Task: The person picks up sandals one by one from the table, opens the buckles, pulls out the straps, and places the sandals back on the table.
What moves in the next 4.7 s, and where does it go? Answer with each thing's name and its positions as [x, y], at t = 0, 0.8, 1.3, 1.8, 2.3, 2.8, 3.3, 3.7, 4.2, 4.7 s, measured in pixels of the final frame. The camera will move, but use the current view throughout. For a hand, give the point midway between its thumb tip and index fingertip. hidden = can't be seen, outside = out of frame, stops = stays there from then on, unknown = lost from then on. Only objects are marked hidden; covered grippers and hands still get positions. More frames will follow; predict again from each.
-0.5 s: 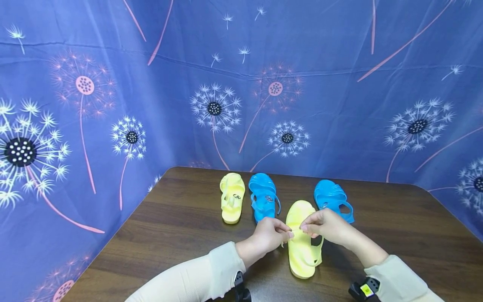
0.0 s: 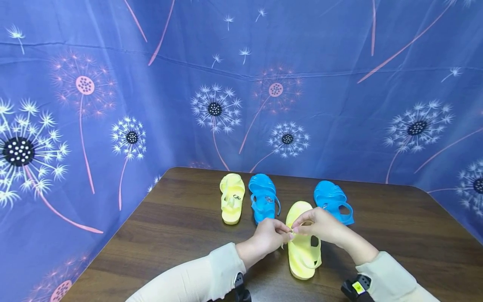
right hand: [298, 233] [302, 234] [308, 237] [313, 239] [302, 228] [294, 226] [294, 232] [296, 233] [303, 232] [302, 226]

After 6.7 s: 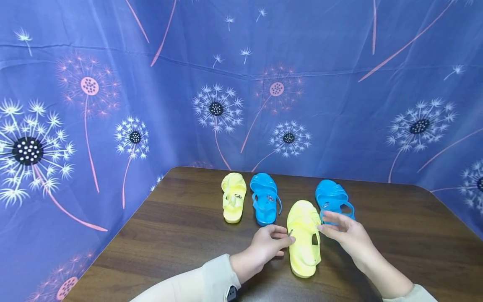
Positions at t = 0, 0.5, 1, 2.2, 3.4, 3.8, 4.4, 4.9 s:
yellow sandal: [303, 239] [304, 239] [303, 239] [302, 237] [301, 234] [302, 230] [302, 227] [301, 224]
left hand: [297, 238] [299, 246] [299, 249] [301, 251] [301, 246] [301, 244] [301, 239] [302, 235]
right hand: [327, 221] [328, 239] [322, 252] [319, 256] [316, 250] [318, 247] [315, 243] [316, 238]

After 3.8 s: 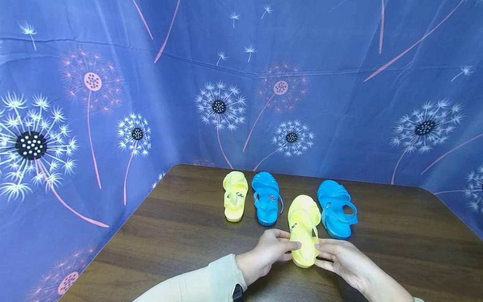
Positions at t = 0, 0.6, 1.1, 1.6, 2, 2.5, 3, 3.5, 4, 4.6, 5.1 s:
yellow sandal: [304, 231] [305, 227] [304, 224] [304, 221] [304, 218] [302, 214] [300, 213] [300, 209] [299, 207] [299, 204] [298, 202]
left hand: [303, 244] [303, 239] [304, 235] [303, 231] [303, 228] [303, 225] [303, 223] [301, 219] [301, 216] [302, 215] [301, 212]
right hand: [320, 247] [318, 243] [319, 238] [318, 235] [318, 231] [317, 227] [316, 224] [315, 220] [314, 216] [315, 214] [317, 212]

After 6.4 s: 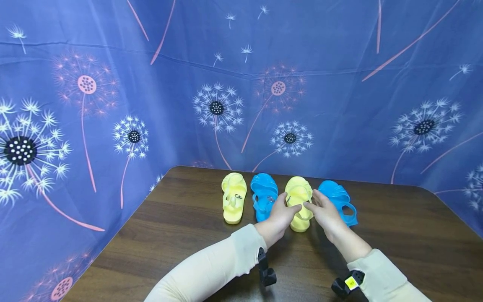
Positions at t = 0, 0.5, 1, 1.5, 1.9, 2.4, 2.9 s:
left hand: [300, 200] [303, 192] [310, 188] [320, 188] [330, 193] [336, 199] [337, 205]
right hand: [316, 196] [324, 189] [331, 187] [344, 190] unknown

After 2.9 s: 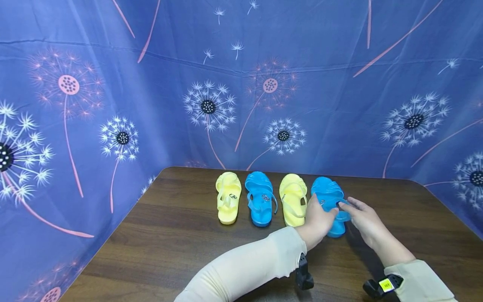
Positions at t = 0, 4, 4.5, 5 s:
blue sandal: [331, 206] [341, 237] stops
left hand: [332, 202] [344, 241] [344, 244] unknown
right hand: [353, 200] [363, 241] [365, 248] [366, 237]

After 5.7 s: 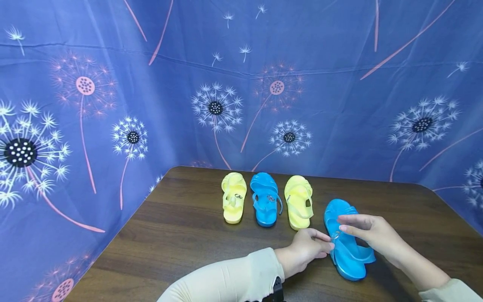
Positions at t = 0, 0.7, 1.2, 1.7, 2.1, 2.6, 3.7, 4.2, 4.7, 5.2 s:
right hand: [347, 224] [348, 240] stops

